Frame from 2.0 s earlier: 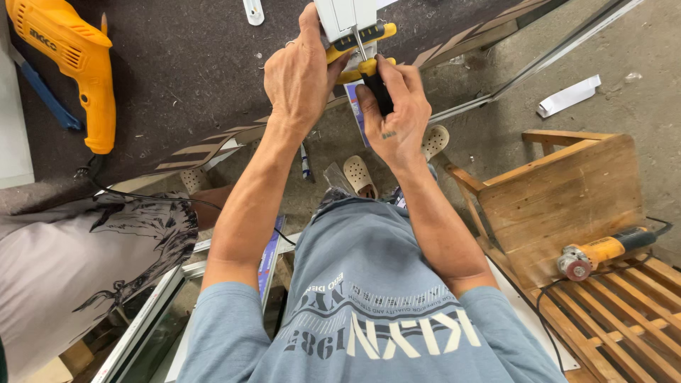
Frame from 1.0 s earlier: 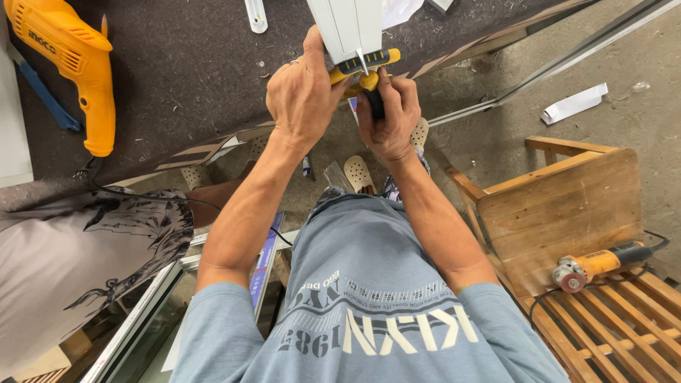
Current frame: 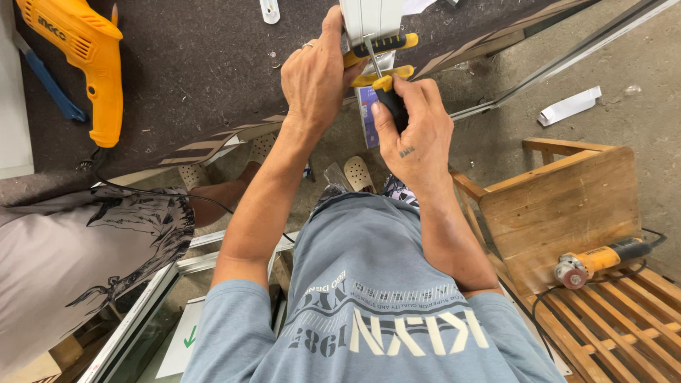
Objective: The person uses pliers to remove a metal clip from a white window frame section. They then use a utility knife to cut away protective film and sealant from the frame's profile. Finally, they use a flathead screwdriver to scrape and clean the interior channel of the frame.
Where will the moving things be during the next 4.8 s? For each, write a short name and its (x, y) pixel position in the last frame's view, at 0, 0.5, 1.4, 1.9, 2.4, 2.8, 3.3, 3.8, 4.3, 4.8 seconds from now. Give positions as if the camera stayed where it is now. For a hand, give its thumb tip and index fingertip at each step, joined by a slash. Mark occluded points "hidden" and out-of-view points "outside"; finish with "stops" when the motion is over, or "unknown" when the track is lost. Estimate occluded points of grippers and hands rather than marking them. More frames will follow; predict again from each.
yellow and black pliers: (375, 55) (378, 54) (377, 52) (376, 55) (375, 54) (375, 55) (371, 52) (369, 48) (366, 49) (358, 48)
black and yellow screwdriver: (385, 89) (388, 85) (383, 78) (381, 80) (393, 78) (389, 76) (388, 74) (385, 66) (386, 70) (384, 72)
left hand: (370, 58)/(337, 4) (370, 54)/(336, 14) (370, 58)/(337, 4) (366, 68)/(341, 10) (368, 59)/outside (367, 64)/outside (361, 57)/outside (360, 53)/outside (361, 48)/outside (354, 53)/outside
right hand: (375, 103)/(392, 79) (376, 101)/(396, 67) (372, 85)/(392, 60) (374, 82)/(388, 60) (381, 87)/(400, 61) (381, 81)/(401, 54) (379, 83)/(397, 56) (374, 68)/(395, 50) (373, 71)/(396, 61) (370, 76)/(390, 63)

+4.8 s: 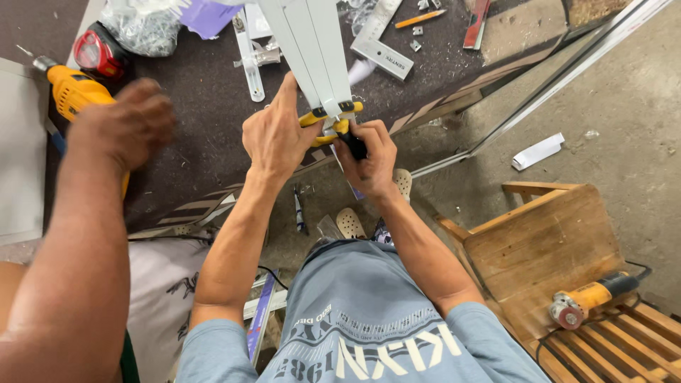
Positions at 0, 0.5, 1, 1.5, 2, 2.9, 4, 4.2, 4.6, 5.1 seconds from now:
yellow and black pliers: (325, 119) (323, 116) (325, 115) (320, 112) (319, 112) (318, 110) (314, 105) (315, 103) (312, 101) (310, 97)
black and yellow screwdriver: (348, 135) (350, 132) (345, 131) (342, 126) (339, 124) (346, 125) (344, 116) stops
left hand: (322, 122)/(295, 69) (322, 118)/(291, 60) (326, 115)/(292, 61) (321, 112)/(289, 61) (324, 115)/(287, 63) (321, 109)/(278, 45) (317, 104)/(270, 39) (319, 103)/(280, 47) (317, 100)/(270, 35) (313, 97)/(266, 32)
right hand: (337, 139)/(352, 128) (341, 140)/(353, 125) (336, 133)/(350, 122) (332, 126)/(346, 113) (329, 120)/(343, 111) (339, 132)/(351, 120) (335, 124)/(349, 112) (327, 116)/(343, 103) (332, 119)/(347, 108) (335, 122)/(347, 108)

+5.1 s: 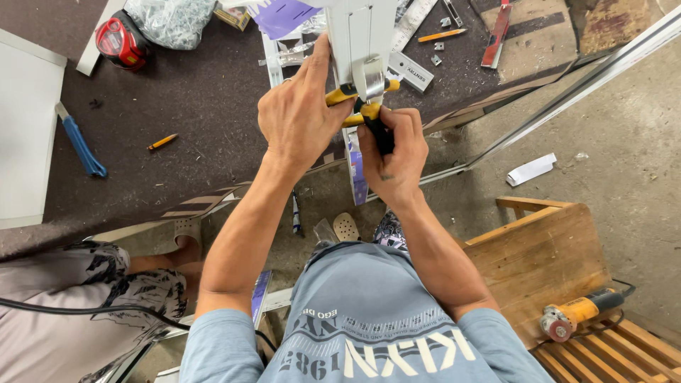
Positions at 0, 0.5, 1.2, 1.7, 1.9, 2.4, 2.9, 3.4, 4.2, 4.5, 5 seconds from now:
yellow and black pliers: (349, 101) (348, 102) (347, 98) (348, 95) (347, 94) (345, 93) (342, 92) (348, 87) stops
black and yellow screwdriver: (375, 120) (375, 122) (375, 119) (375, 119) (374, 116) (369, 112) (368, 108) (372, 104) (372, 105) (370, 99) (371, 99)
left hand: (349, 102)/(320, 33) (350, 103)/(317, 34) (348, 98)/(316, 32) (349, 96)/(314, 23) (349, 91)/(315, 25) (342, 92)/(312, 21) (343, 94)/(309, 17) (345, 83)/(318, 15) (342, 75)/(312, 16) (338, 73)/(315, 6) (333, 71)/(315, 20)
right hand: (367, 128)/(383, 116) (367, 131)/(383, 118) (365, 126)/(382, 114) (366, 126)/(384, 114) (364, 124)/(381, 111) (361, 123)/(378, 106) (359, 109)/(374, 99) (359, 105)/(376, 93) (363, 116)/(381, 102) (356, 100)/(376, 85) (357, 101)/(377, 88)

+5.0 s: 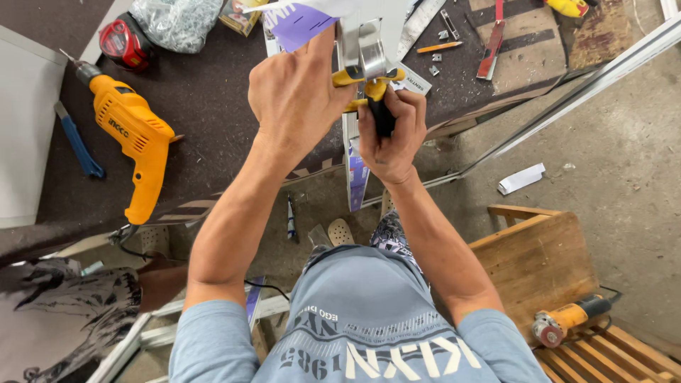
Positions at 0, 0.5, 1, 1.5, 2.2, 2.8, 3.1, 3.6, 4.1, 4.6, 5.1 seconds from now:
yellow and black pliers: (355, 84) (358, 81) (357, 74) (360, 71) (359, 67) (359, 68) (358, 72) (361, 75) (372, 55) (371, 54) (363, 72)
black and yellow screwdriver: (379, 101) (381, 99) (381, 93) (385, 92) (387, 94) (384, 96) (380, 98) (394, 106) (391, 91) (389, 93) (402, 96)
left hand: (342, 73)/(328, 22) (348, 70)/(328, 39) (349, 66)/(324, 28) (342, 67)/(322, 30) (347, 58)/outside (349, 58)/outside (348, 64)/outside (350, 64)/(329, 7) (357, 67)/outside (358, 79)/outside (356, 74)/(333, 13)
right hand: (365, 102)/(386, 90) (366, 101)/(388, 89) (367, 96)/(389, 83) (373, 95)/(393, 78) (375, 103)/(397, 87) (373, 112)/(394, 93) (368, 105)/(391, 88) (384, 110)/(402, 100) (374, 93)/(404, 72) (370, 92)/(402, 73) (384, 101)/(412, 78)

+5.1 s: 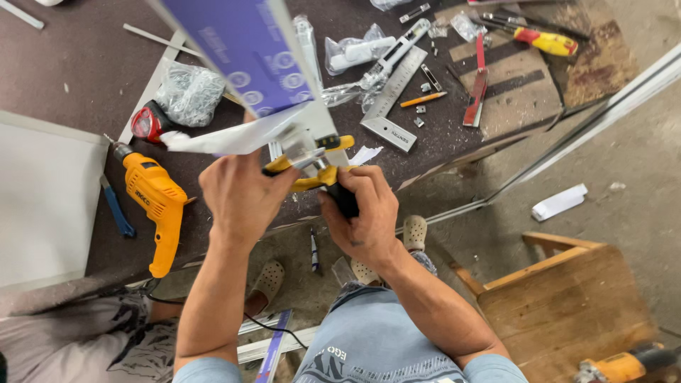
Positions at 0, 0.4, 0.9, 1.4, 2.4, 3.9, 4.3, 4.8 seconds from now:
yellow and black pliers: (300, 168) (297, 168) (298, 173) (305, 172) (249, 188) (216, 190) stops
black and yellow screwdriver: (335, 187) (338, 185) (338, 185) (340, 183) (355, 138) hidden hidden hidden
white window frame with purple film: (279, 96) (279, 96) (279, 96) (279, 96) (279, 96) (270, 149) (282, 143) (281, 150)
curled metal strip: (299, 147) (299, 147) (299, 147) (299, 147) (299, 147) (245, 194) (255, 198) (260, 201)
left hand: (301, 165)/(269, 122) (300, 164)/(269, 131) (301, 171)/(275, 136) (304, 170)/(277, 136) (244, 190)/(240, 184) (294, 177)/(293, 156) (303, 169)/(295, 152) (299, 170)/(292, 152)
right hand: (323, 191)/(339, 174) (328, 193)/(346, 170) (329, 188)/(345, 171) (329, 185)/(344, 170) (356, 142)/(360, 129) (254, 205)/(251, 214) (266, 196)/(246, 201) (271, 195)/(256, 200)

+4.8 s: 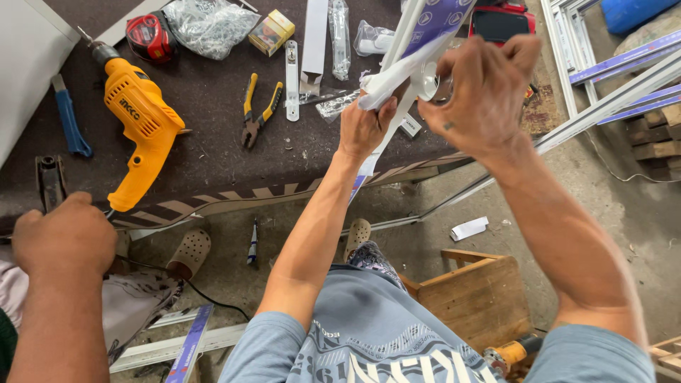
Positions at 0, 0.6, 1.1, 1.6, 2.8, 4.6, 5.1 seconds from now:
white window frame with purple film: (402, 69) (395, 71) (398, 73) (396, 87) (418, 90) hidden (386, 121)
curled metal strip: (428, 81) (426, 49) (419, 78) (434, 50) (498, 53) (547, 100) (547, 100)
left hand: (394, 98)/(383, 86) (388, 96)/(378, 82) (394, 96)/(388, 92) (393, 100)/(384, 96) (408, 76)/(395, 43) unknown
right hand: (426, 85)/(448, 69) (437, 91)/(444, 29) (414, 74)/(431, 80) (439, 82)/(448, 37) (469, 76)/(508, 37) (444, 206)/(441, 200) (432, 208)/(428, 201)

